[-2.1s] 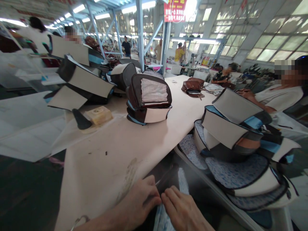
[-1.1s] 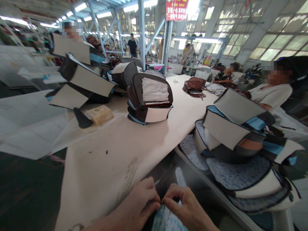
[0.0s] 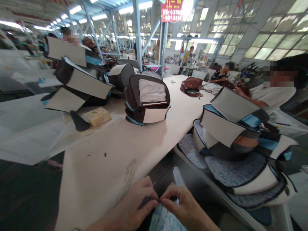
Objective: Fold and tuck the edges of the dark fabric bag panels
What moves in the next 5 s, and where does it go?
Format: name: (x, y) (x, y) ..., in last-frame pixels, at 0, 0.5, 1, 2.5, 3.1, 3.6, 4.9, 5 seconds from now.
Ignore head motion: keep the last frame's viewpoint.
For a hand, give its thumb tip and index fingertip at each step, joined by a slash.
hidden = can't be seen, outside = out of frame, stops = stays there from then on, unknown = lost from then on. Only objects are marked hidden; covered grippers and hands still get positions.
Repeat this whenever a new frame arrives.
dark fabric bag with blue patterned lining: (163, 204) (163, 206) (162, 207) (174, 214) (173, 213) (172, 211) (170, 210) (169, 211)
left hand: (155, 201)/(156, 207) (157, 201)/(156, 201) (156, 187)/(162, 192) (178, 211)/(180, 202) (173, 208)/(178, 201) (172, 206)/(177, 202) (164, 196)/(170, 198) (163, 197)/(170, 198)
right hand: (163, 201)/(162, 206) (160, 198)/(160, 209) (170, 201)/(171, 210) (183, 202)/(184, 207) (180, 201)/(181, 206) (179, 200)/(181, 205) (178, 196)/(178, 201) (179, 197)/(176, 201)

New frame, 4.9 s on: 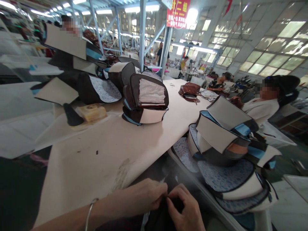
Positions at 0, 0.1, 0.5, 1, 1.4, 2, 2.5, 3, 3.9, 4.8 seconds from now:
dark fabric bag with blue patterned lining: (161, 213) (160, 214) (154, 217) (167, 218) (170, 224) (166, 218) (158, 216) (157, 218) (160, 216) (169, 211)
left hand: (157, 199)/(162, 201) (155, 199)/(162, 200) (161, 203)/(162, 207) (165, 221)/(164, 221) (165, 225)/(166, 224) (164, 215)/(165, 213) (165, 204)/(167, 206) (158, 211)/(159, 208) (143, 212)/(146, 210) (164, 225)/(154, 228)
right hand: (171, 199)/(170, 204) (171, 200)/(168, 204) (170, 207)/(161, 209) (179, 206)/(177, 218) outside (176, 223)/(174, 223) (170, 217)/(172, 216) (167, 215)/(166, 221) (173, 206)/(168, 216) (175, 211)/(176, 216)

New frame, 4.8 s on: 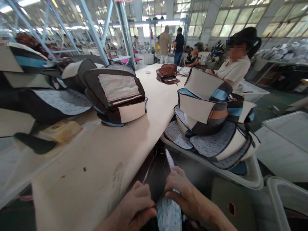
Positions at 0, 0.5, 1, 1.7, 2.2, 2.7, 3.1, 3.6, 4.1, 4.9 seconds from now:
dark fabric bag with blue patterned lining: (160, 196) (157, 185) (159, 185) (147, 190) (145, 197) (144, 201) (146, 201) (156, 195) (163, 191) (168, 190)
left hand: (156, 210)/(149, 216) (143, 184)/(146, 185) (150, 177)/(148, 179) (151, 171)/(150, 172) (146, 186)/(146, 184) (143, 190)/(145, 188) (144, 188)/(145, 187) (146, 170)/(152, 173) (152, 178)/(152, 186) (146, 175)/(142, 178)
right hand: (166, 193)/(168, 197) (159, 188)/(160, 192) unknown

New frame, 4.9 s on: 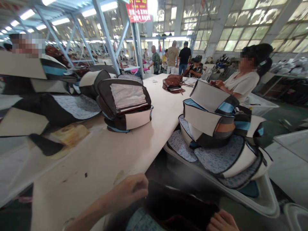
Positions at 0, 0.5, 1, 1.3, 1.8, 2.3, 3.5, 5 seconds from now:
dark fabric bag with blue patterned lining: (171, 209) (163, 211) (176, 209) (182, 202) (178, 215) (181, 228) (192, 216) (172, 215)
left hand: (148, 188)/(144, 192) (148, 178)/(146, 182) (182, 197)/(187, 195) (195, 206)/(195, 201) (185, 211)/(185, 207) outside/(189, 229) (197, 216)/(200, 223) (179, 223)/(180, 224)

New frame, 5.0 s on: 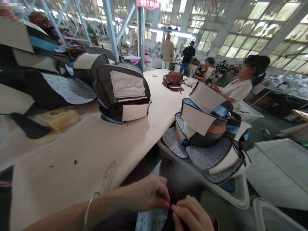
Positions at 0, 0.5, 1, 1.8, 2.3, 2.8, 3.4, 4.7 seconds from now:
dark fabric bag with blue patterned lining: (164, 202) (164, 206) (171, 207) (161, 206) (162, 204) (166, 204) (165, 205) (154, 210)
left hand: (169, 209)/(170, 210) (171, 208)/(169, 211) (164, 205)/(166, 209) (159, 202)/(162, 199) (162, 194)/(164, 195) (159, 197)/(161, 205) (160, 203)/(160, 210) (151, 199)/(155, 199)
right hand: (181, 203)/(174, 207) (178, 214)/(179, 222) (188, 200)/(183, 201) (172, 190)/(166, 193) (165, 195)/(167, 196) (169, 193)/(165, 198) (164, 197)/(164, 207) (165, 209)/(166, 213)

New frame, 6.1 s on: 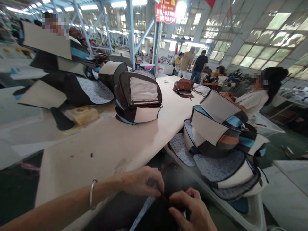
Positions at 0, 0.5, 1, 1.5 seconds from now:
dark fabric bag with blue patterned lining: (161, 207) (157, 206) (155, 213) (158, 212)
left hand: (159, 196)/(163, 193) (161, 188)/(162, 197) (156, 203)/(156, 203) (156, 208)/(156, 204)
right hand: (170, 211)/(169, 207) (167, 202)/(161, 201) (167, 200)/(163, 208) (168, 211)/(165, 215)

